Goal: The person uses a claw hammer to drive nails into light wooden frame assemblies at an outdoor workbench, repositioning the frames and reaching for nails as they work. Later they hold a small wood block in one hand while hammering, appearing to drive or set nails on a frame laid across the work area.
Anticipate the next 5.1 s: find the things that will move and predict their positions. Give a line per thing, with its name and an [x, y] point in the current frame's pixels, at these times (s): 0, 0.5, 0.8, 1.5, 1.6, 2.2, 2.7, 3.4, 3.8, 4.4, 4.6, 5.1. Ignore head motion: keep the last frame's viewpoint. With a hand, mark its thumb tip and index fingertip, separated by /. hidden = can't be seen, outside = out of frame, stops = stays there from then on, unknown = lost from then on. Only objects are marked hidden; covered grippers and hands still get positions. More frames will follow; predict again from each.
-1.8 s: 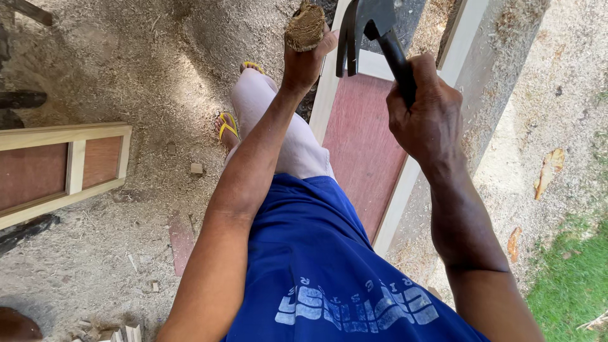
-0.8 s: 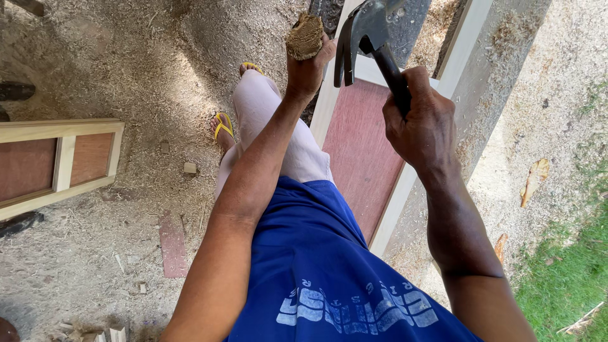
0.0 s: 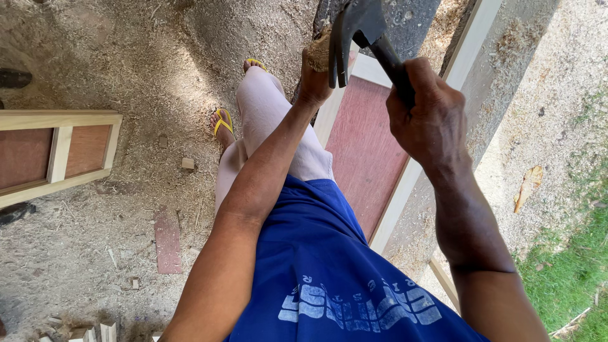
black claw hammer: [381, 49] [363, 49] [363, 48] [407, 27] [392, 38] [401, 37] [402, 30] [395, 38] [387, 37] stops
chisel with worn wooden handle: [319, 54] [331, 52] [335, 50] [358, 38] [352, 43] [308, 26] [324, 12] [322, 23] [326, 32] stops
left hand: [349, 50]/[350, 51] [352, 49]/[350, 43] [355, 48]/[354, 47] [370, 45]/[365, 49] [370, 46]/[367, 47] [341, 34]/[332, 42] [348, 21]/[344, 34] [341, 40]/[337, 48] [353, 37]/[356, 41] [349, 31]/[354, 38] [343, 26]/[350, 38] [347, 30]/[354, 34]
right hand: [398, 82]/[401, 80] [392, 78]/[395, 70] [390, 69]/[393, 60] [426, 65]/[428, 61] [414, 67]/[418, 65] [419, 73]/[425, 73] [419, 66]/[426, 66] [411, 74]/[416, 74] [408, 71]/[413, 71] stops

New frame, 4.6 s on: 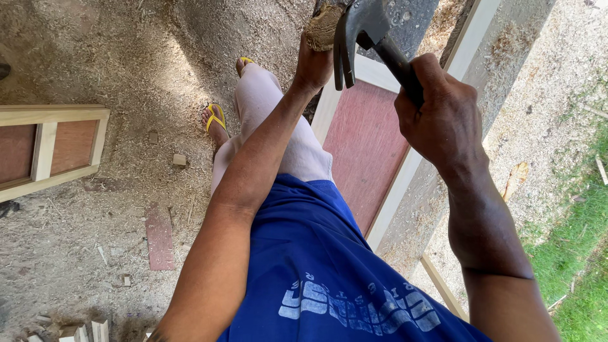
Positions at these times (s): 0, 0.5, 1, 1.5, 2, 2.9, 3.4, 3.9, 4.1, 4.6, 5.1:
black claw hammer: [387, 49] [384, 50] [377, 54] [373, 48] [390, 47] [393, 54] [380, 57] [376, 53] [376, 58] [379, 61] [383, 49]
chisel with worn wooden handle: [323, 30] [320, 34] [318, 41] [340, 50] [355, 53] [362, 49] [325, 30] [328, 31] [328, 32] [330, 34] [299, 26]
left hand: [340, 30]/[347, 41] [344, 34]/[352, 38] [349, 47]/[349, 54] [358, 54]/[352, 37] [372, 63]/[365, 35] [377, 44]/[369, 48] [349, 30]/[352, 41] [372, 40]/[370, 34] [375, 55]/[370, 44] [350, 24]/[346, 43] [331, 22]/[323, 35]

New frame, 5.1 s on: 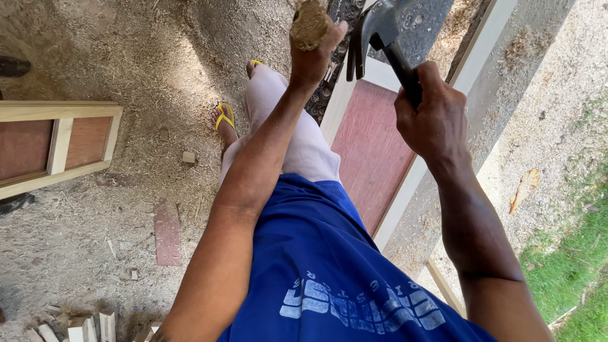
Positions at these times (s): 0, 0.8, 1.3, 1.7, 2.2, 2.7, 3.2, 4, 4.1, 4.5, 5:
black claw hammer: [393, 53] [388, 27] [394, 38] [338, 28] outside outside outside outside outside outside outside
chisel with worn wooden handle: [310, 28] [327, 45] [315, 36] outside outside outside outside outside outside outside outside
left hand: [341, 25]/[333, 38] [355, 55]/[346, 55] [345, 46]/[335, 48] [293, 12]/[282, 16] outside outside outside outside outside outside outside
right hand: [405, 90]/[413, 85] [388, 68]/[401, 58] [387, 77]/[401, 71] [329, 64]/[344, 63] outside outside outside outside outside outside outside

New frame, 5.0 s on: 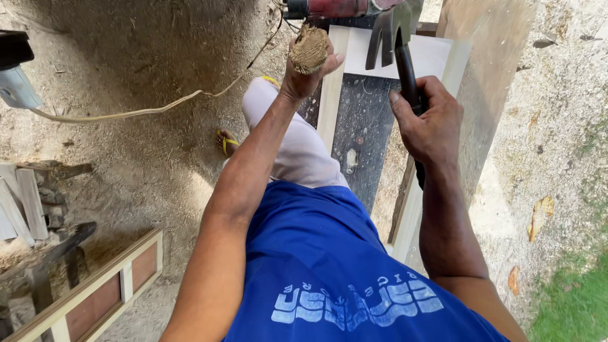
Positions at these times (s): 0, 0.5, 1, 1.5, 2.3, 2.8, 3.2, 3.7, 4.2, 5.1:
black claw hammer: [404, 60] [394, 60] [395, 60] [395, 61] [391, 54] [391, 53] [387, 55] [388, 55] [389, 53] [371, 55]
chisel with worn wooden handle: [309, 50] [307, 53] [312, 48] [315, 46] [320, 42] [324, 43] [323, 44] [326, 43] [326, 40] [326, 49]
left hand: [343, 57]/[330, 60] [340, 59]/[326, 63] [345, 58]/[333, 59] [346, 57]/[337, 58] [346, 54]/[347, 47] [348, 57]/[345, 45] [348, 59]/[350, 46] [346, 54]/[352, 44] [349, 51]/[355, 41] [358, 58]/[358, 46]
right hand: [394, 93]/[406, 98] [386, 95]/[399, 98] [388, 97]/[401, 98] [388, 98]/[400, 99] [386, 91]/[400, 91] [387, 91]/[403, 91] [386, 95]/[400, 93] [386, 95]/[400, 93] [387, 93]/[402, 91] [380, 92]/[393, 89]

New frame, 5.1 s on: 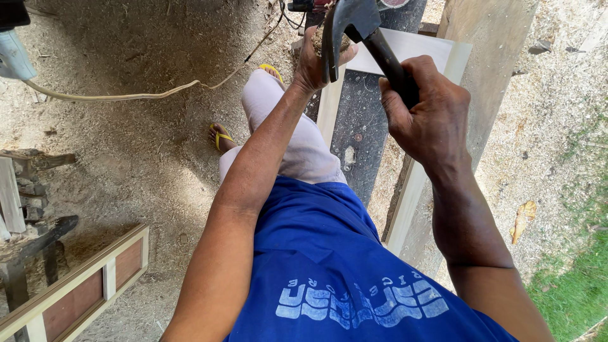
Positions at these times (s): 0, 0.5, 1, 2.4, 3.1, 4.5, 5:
black claw hammer: [377, 46] [368, 56] [375, 57] [392, 58] [386, 65] [395, 45] [388, 57]
chisel with worn wooden handle: [328, 42] [335, 53] [341, 51] [318, 31] [321, 24] [349, 40] [343, 45]
left hand: [359, 53]/[360, 39] [366, 55]/[355, 30] [363, 55]/[353, 25] [344, 38]/[347, 31] [352, 29]/[356, 13] [370, 49]/[351, 20] [364, 51]/[353, 43]
right hand: [385, 82]/[398, 81] [388, 92]/[398, 84] [393, 92]/[400, 82] [396, 94]/[405, 92] [392, 101]/[400, 97] [409, 78]/[415, 81] [403, 91]/[411, 83]

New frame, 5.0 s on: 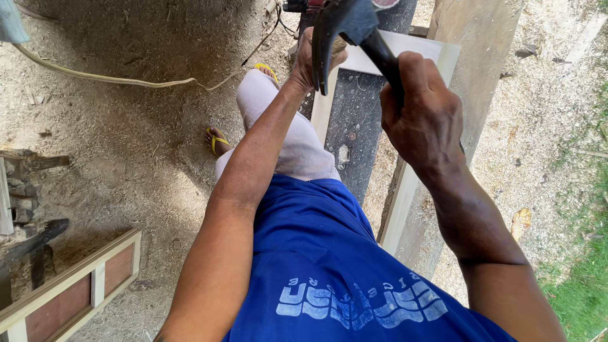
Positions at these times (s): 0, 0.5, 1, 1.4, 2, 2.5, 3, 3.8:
black claw hammer: [376, 48] [364, 52] [357, 51] [346, 54] [343, 51] [346, 34] [356, 34] [359, 31]
chisel with worn wooden handle: [335, 45] [330, 49] [324, 50] [313, 48] [293, 48] [314, 35] [323, 36] [327, 31]
left hand: [355, 51]/[345, 43] [353, 53]/[349, 33] [353, 53]/[343, 13] [349, 43]/[340, 18] [336, 45]/[332, 38] [344, 28]/[341, 17] [349, 33]/[349, 25] [355, 30]/[344, 7]
right hand: [391, 82]/[398, 73] [385, 85]/[392, 77] [380, 86]/[388, 77] [368, 82]/[376, 73] [368, 82]/[374, 73] [375, 67]/[379, 53] [379, 60]/[388, 59] [385, 62]/[390, 53]

